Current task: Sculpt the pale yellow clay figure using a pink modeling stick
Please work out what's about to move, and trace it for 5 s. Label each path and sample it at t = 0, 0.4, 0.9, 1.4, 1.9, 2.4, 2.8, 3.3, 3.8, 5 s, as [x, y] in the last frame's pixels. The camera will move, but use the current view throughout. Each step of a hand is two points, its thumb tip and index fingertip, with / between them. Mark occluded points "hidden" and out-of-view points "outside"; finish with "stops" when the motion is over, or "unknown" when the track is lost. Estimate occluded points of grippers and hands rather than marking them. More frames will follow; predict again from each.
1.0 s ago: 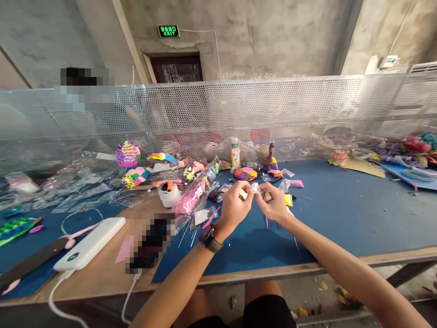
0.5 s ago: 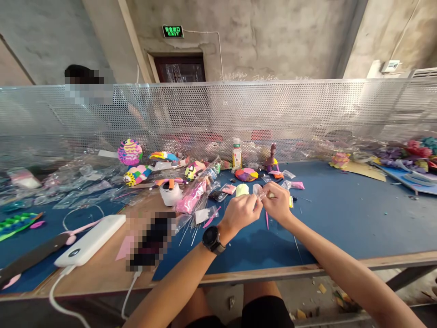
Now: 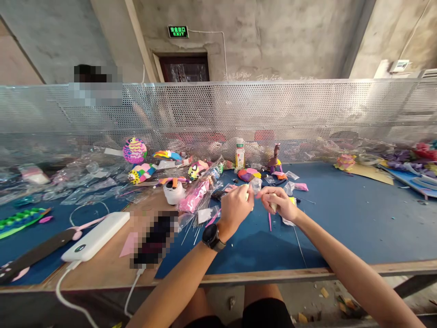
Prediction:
small clear plastic bag: [255, 187] [253, 185] [256, 186] [259, 189] [256, 176] [255, 173] [255, 173] [257, 177] [258, 183] [260, 181]
small pale yellow clay lump: [273, 206] [263, 190] [265, 188] [266, 186] [267, 184] hidden hidden hidden [273, 184] hidden
left hand: [250, 188]/[248, 198] [250, 189]/[248, 198] [263, 188]/[253, 199] [254, 190]/[257, 180] [247, 179]/[252, 176] [252, 182]/[255, 175] [252, 183]/[257, 177] [252, 181]/[255, 174] [255, 179]/[255, 183] [257, 179]/[253, 181]
right hand: [263, 197]/[258, 200] [263, 194]/[259, 182] [265, 187]/[264, 186] [262, 190]/[267, 198] [253, 184]/[259, 180] [261, 181]/[259, 182] [261, 182]/[255, 183] [262, 181]/[254, 182] [261, 180]/[261, 179] [265, 181]/[266, 192]

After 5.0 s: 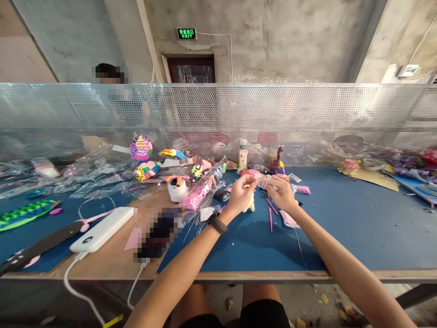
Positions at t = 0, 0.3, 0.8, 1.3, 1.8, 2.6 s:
small clear plastic bag: [262, 182] [259, 185] [258, 186] [258, 197] [259, 184] [263, 186]
left hand: [259, 180]/[256, 182] [255, 177]/[253, 184] [254, 177]/[252, 181] [261, 193]/[255, 199] [254, 177]/[252, 183] [259, 182]/[258, 188]
right hand: [267, 182]/[268, 194] [265, 188]/[263, 198] [265, 193]/[254, 193] [263, 201]/[260, 211] [258, 187]/[256, 198] [265, 200]/[250, 191]

